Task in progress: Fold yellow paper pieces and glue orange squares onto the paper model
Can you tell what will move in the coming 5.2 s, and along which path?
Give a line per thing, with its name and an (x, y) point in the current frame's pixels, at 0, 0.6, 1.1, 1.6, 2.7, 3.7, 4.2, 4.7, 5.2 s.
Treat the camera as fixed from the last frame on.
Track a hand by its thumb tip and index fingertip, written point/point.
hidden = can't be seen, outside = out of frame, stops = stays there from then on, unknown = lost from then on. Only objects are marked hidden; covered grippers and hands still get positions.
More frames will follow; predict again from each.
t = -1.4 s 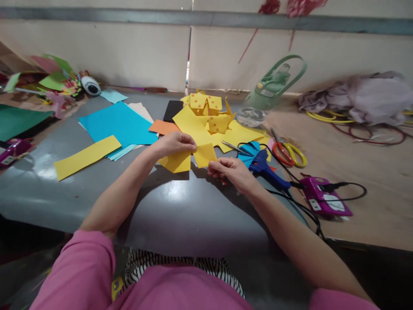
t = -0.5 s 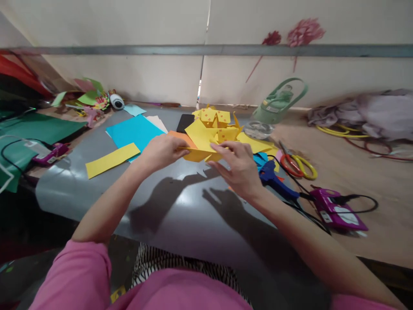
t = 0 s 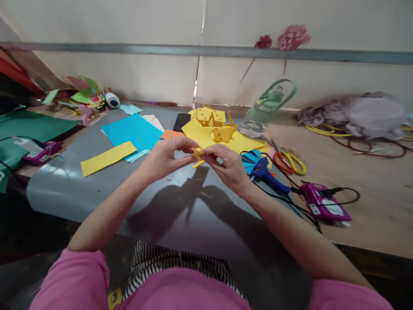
folded plain yellow paper piece: (198, 158) (195, 181) (195, 176) (194, 176) (193, 176) (201, 170) (205, 164) (199, 157) (199, 158)
left hand: (195, 158)/(195, 152) (190, 194)/(189, 191) (184, 195)/(187, 195) (182, 196)/(195, 193) (180, 189)/(189, 188) (194, 176)/(190, 180) (197, 154)/(190, 154) (186, 149)/(184, 152) (186, 151)/(183, 155)
right hand: (202, 156)/(199, 157) (203, 197)/(200, 196) (203, 189)/(205, 195) (202, 188)/(205, 186) (200, 192)/(199, 188) (203, 176)/(199, 175) (197, 148)/(199, 152) (211, 150)/(215, 159) (210, 152)/(217, 161)

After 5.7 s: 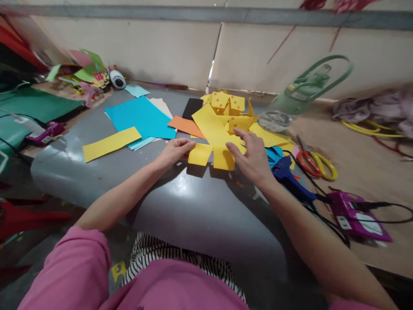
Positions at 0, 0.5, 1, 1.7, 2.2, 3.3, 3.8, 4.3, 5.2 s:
folded plain yellow paper piece: (212, 155) (210, 158) (211, 159) (209, 158) (210, 158) (207, 157) (209, 160) (210, 163) (219, 162)
left hand: (198, 142)/(196, 148) (200, 151)/(198, 154) (201, 152)/(198, 154) (202, 147)/(197, 151) (204, 150)/(201, 144) (201, 146)/(193, 147) (202, 147)/(196, 151) (199, 144)/(195, 150) (201, 161)/(200, 156)
right hand: (225, 143)/(226, 136) (206, 147)/(208, 152) (200, 144)/(204, 151) (202, 149)/(208, 153) (207, 145)/(206, 150) (204, 146)/(202, 148) (202, 148)/(205, 154) (204, 151)/(208, 156) (209, 151)/(213, 155)

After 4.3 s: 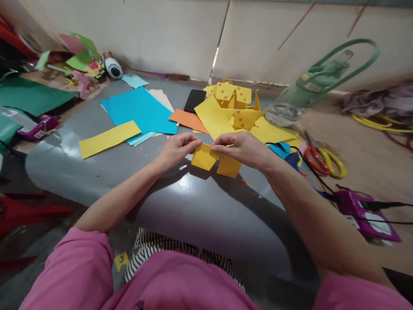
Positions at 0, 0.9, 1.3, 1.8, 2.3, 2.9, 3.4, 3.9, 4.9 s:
folded plain yellow paper piece: (215, 160) (225, 159) (214, 152) (219, 151) (223, 153) (244, 146) (250, 153) (241, 154) (229, 151)
left hand: (203, 140)/(198, 147) (205, 158)/(204, 153) (198, 142)/(199, 140) (206, 145)/(200, 141) (220, 141)/(217, 133) (231, 135)/(215, 142) (232, 146)/(219, 150) (228, 157)/(218, 161) (223, 139)/(208, 145)
right hand: (209, 148)/(213, 152) (214, 148)/(218, 151) (221, 143)/(220, 146) (239, 137)/(234, 139) (219, 139)/(217, 145) (239, 126)/(236, 133) (245, 131)/(242, 140) (236, 133)/(233, 141) (227, 139)/(226, 145)

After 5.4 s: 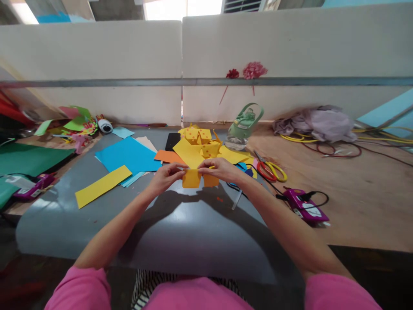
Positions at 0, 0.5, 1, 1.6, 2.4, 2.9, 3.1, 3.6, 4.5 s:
folded plain yellow paper piece: (200, 177) (199, 173) (195, 170) (192, 168) stops
left hand: (187, 171)/(187, 168) (187, 172)/(184, 169) (181, 163)/(178, 165) (176, 164)/(177, 158) (193, 189)/(192, 192) (191, 181)/(191, 183) (188, 176)/(188, 176) (189, 180)/(189, 179) (167, 155)/(164, 152)
right hand: (197, 171)/(198, 172) (203, 167)/(203, 165) (201, 164)/(200, 164) (273, 172)/(268, 173) (227, 193)/(225, 197) (225, 192)/(224, 196) (225, 190)/(225, 193) (227, 191)/(226, 194) (262, 188)/(258, 188)

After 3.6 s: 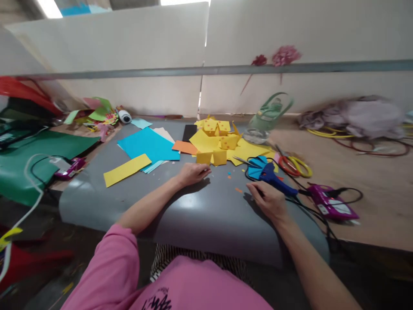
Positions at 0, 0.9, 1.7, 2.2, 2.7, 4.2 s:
orange paper rectangle: (185, 147) (185, 147) (188, 150) (185, 147) (178, 128) (213, 189)
left hand: (207, 172)/(206, 172) (185, 147)/(181, 145) (182, 145)/(180, 146) (172, 142)/(174, 142) (172, 132)/(171, 125) (206, 206)/(203, 209)
right hand: (248, 185)/(246, 188) (285, 183)/(281, 184) (236, 183)/(229, 184) (248, 174)/(243, 173) (248, 173)/(243, 171) (222, 210)/(222, 212)

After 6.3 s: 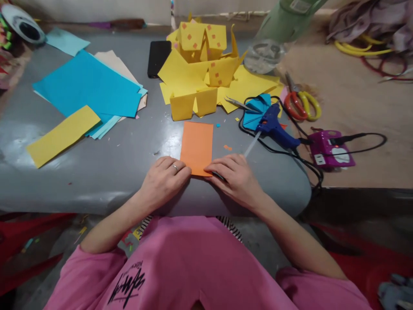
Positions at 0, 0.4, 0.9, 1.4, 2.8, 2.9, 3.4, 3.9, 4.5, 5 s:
orange paper rectangle: (197, 149) (189, 137) (190, 136) (190, 137) (192, 137) stops
left hand: (186, 169)/(185, 175) (189, 161)/(185, 164) (185, 158)/(180, 162) (183, 159)/(182, 159) (177, 172)/(190, 162) (181, 173)/(192, 163) (184, 173)/(193, 163) stops
right hand: (207, 174)/(204, 171) (206, 157)/(207, 159) (204, 156)/(208, 158) (205, 156)/(208, 159) (207, 167)/(200, 164) (210, 167)/(203, 162) (202, 165)/(201, 156) (207, 157)/(208, 161) stops

